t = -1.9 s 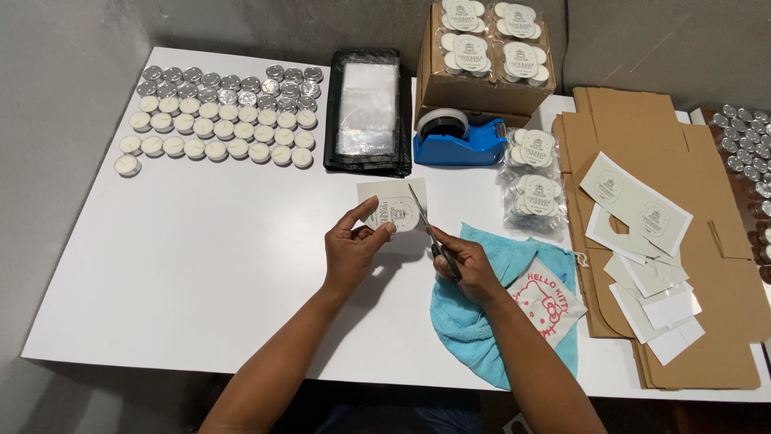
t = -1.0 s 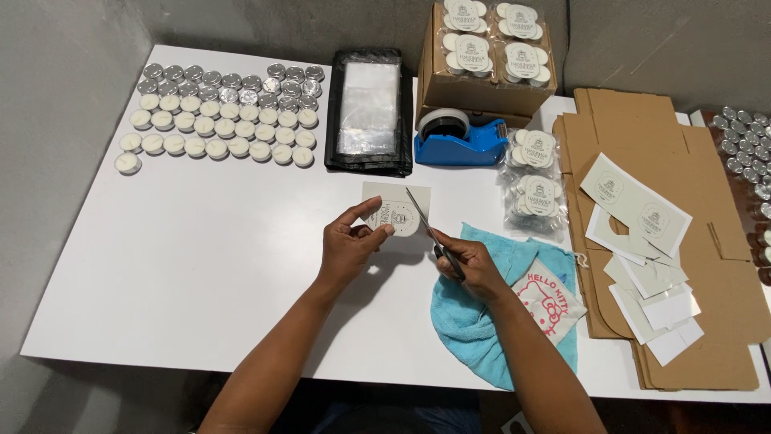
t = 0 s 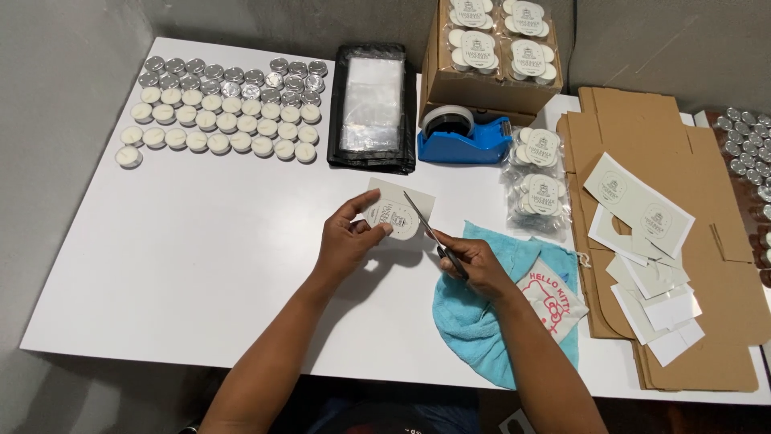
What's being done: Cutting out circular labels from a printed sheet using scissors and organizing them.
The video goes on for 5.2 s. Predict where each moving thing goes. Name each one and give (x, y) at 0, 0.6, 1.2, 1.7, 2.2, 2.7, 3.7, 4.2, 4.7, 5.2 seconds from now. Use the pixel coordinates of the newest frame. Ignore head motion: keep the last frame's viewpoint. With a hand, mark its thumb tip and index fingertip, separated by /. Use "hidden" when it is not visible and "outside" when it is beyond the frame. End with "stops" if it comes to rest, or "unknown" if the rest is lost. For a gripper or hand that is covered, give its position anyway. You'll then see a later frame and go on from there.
small rectangular label sheet: (406, 195) (408, 189) (410, 191) (411, 194) (410, 193) (412, 190) (415, 192) (425, 197) stops
left hand: (389, 229)/(377, 194) (396, 228)/(387, 210) (397, 228)/(387, 210) (393, 232)/(386, 213) (390, 233)/(386, 212) (391, 225)/(381, 199) (392, 225)/(382, 196) (401, 231)/(392, 200) (400, 230)/(391, 200) (405, 237)/(398, 205)

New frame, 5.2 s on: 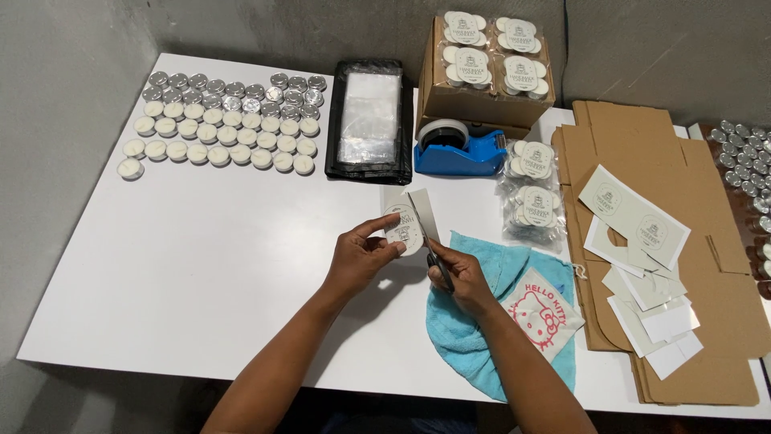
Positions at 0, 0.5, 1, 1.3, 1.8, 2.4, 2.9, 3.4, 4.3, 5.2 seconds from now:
left hand: (403, 249)/(397, 217) (401, 255)/(398, 225) (399, 259)/(397, 228) (396, 259)/(397, 229) (396, 262)/(401, 231) (394, 257)/(404, 227) (394, 261)/(406, 231) (394, 258)/(408, 228) (406, 246)/(401, 218) (399, 253)/(405, 225)
right hand: (428, 268)/(425, 238) (431, 268)/(426, 238) (435, 271)/(429, 240) (433, 269)/(426, 237) (438, 275)/(428, 246) (440, 274)/(429, 246) stops

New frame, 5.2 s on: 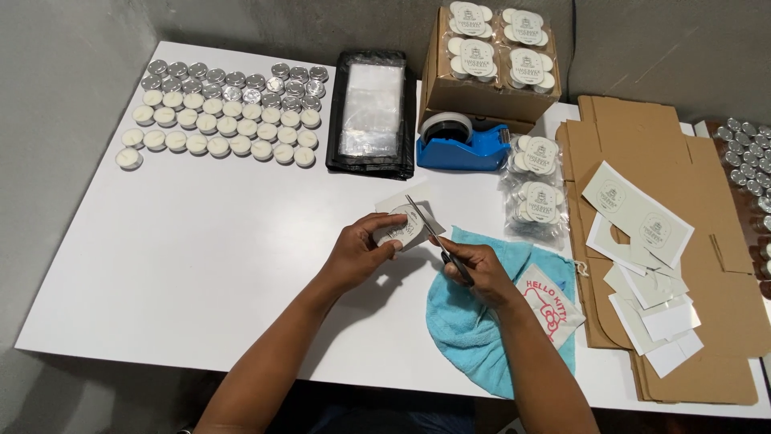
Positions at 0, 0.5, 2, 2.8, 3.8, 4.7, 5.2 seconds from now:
black-handled scissors: (436, 237) (436, 240) (435, 238) (448, 238) (634, 261) (634, 285) (634, 285)
round printed label: (400, 228) (397, 232) (397, 229) (371, 223) (342, 207) (325, 197) (323, 196)
small rectangular label sheet: (412, 207) (407, 210) (406, 215) (394, 235) stops
left hand: (398, 245)/(405, 217) (393, 251)/(404, 223) (396, 245)/(397, 222) (364, 238)/(364, 211) (336, 210)/(319, 186) (320, 199)/(307, 183) (317, 197)/(305, 183)
right hand: (445, 265)/(434, 239) (444, 269)/(433, 241) (443, 267)/(435, 239) (450, 270)/(449, 235) (627, 279)/(640, 272) (554, 253)/(557, 238) (435, 250)/(440, 228)

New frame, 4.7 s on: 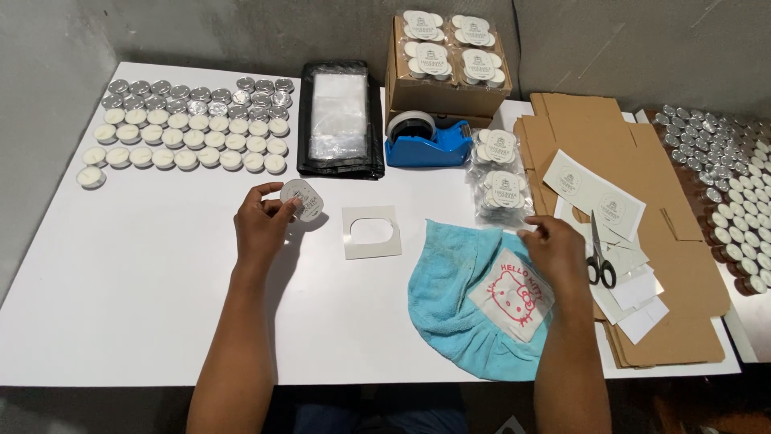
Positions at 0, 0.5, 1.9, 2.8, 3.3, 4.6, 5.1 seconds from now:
round printed label: (301, 200) (298, 199) (311, 204) (391, 243) (476, 193) (522, 189) (522, 189)
small rectangular label sheet: (371, 231) (371, 231) (603, 226) stops
left hand: (296, 202)/(281, 188) (293, 201)/(280, 188) (306, 205)/(300, 192) (380, 241)/(381, 223) (369, 237)/(372, 224) (143, 201)/(132, 193) (106, 178)/(83, 186)
right hand: (524, 236)/(526, 222) (413, 244)/(416, 222) (594, 235)/(630, 228) (406, 246)/(401, 236) (487, 206)/(491, 196) (415, 246)/(425, 230) (413, 244)/(420, 226)

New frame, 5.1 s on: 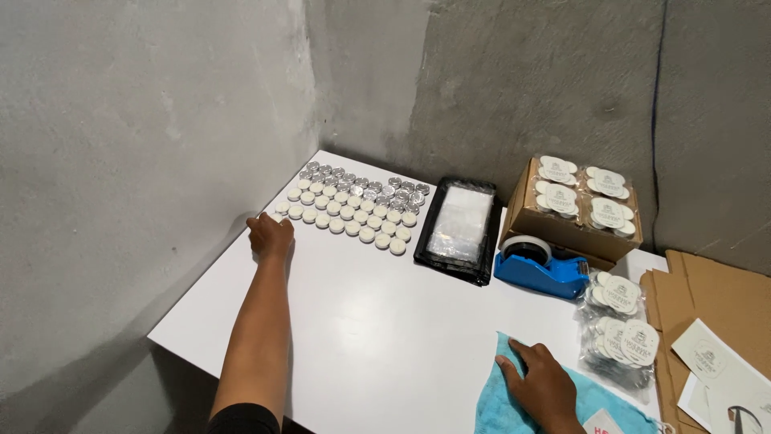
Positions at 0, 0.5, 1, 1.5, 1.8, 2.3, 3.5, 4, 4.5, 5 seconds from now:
turquoise Hello Kitty cloth: (557, 403) (557, 403) (557, 403) outside (564, 426) (551, 408) (549, 406) (548, 410) (551, 416) (549, 404)
white tealight candle: (267, 219) (298, 243) (404, 284) (454, 335) (462, 346) (461, 351) (459, 351) (461, 347) stops
left hand: (284, 221)/(268, 222) (306, 243)/(291, 240) (406, 293)/(397, 277) (449, 344)/(449, 321) (458, 359)/(459, 341) (462, 365)/(462, 350) (455, 364)/(456, 348) (461, 362)/(463, 338) (459, 350)/(461, 335) (462, 357)/(464, 345)
right hand: (499, 356)/(511, 341) (497, 357)/(507, 340) (500, 353)/(511, 340) (490, 357)/(490, 344) (486, 354)/(480, 341) (467, 368)/(464, 346) (466, 368)/(462, 348) (460, 366)/(464, 335) (470, 358)/(465, 342) (465, 361)/(467, 335)

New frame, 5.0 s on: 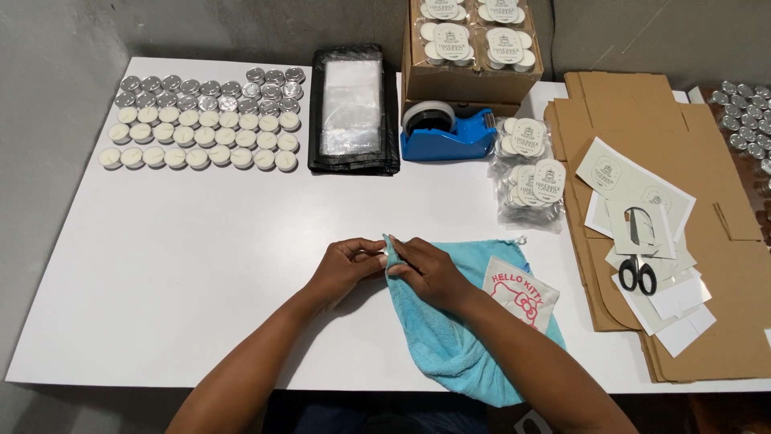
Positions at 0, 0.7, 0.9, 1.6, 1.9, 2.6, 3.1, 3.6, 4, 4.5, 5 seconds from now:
turquoise Hello Kitty cloth: (472, 316) (477, 317) (490, 319) (512, 320) (517, 319) (516, 321) (522, 278) (509, 267) (508, 272) (515, 293) (498, 327)
white tealight candle: (382, 257) (384, 256) (378, 253) (409, 210) (470, 189) (489, 181) (444, 190) stops
white tealight candle: (286, 160) (286, 160) (286, 160) (286, 160) (286, 160) (286, 160) (286, 160) (286, 160) (283, 165) (297, 187) (346, 230)
left hand: (389, 262)/(389, 248) (391, 258)/(389, 239) (380, 251)/(376, 230) (385, 217)/(377, 194) (434, 195)/(424, 172) (457, 187)/(452, 166) (350, 194)/(344, 175) (293, 171)/(273, 156) (292, 168)/(278, 156) (310, 191)/(293, 178) (352, 236)/(341, 216)
right hand: (392, 265)/(388, 238) (399, 267)/(400, 260) (422, 267)/(422, 257) (508, 259)/(503, 254) (528, 262)/(525, 258) (525, 264)/(525, 258) (531, 235)/(532, 230) (529, 250)/(531, 250) (525, 253)/(529, 252) (522, 257)/(523, 252) (455, 272)/(451, 264)

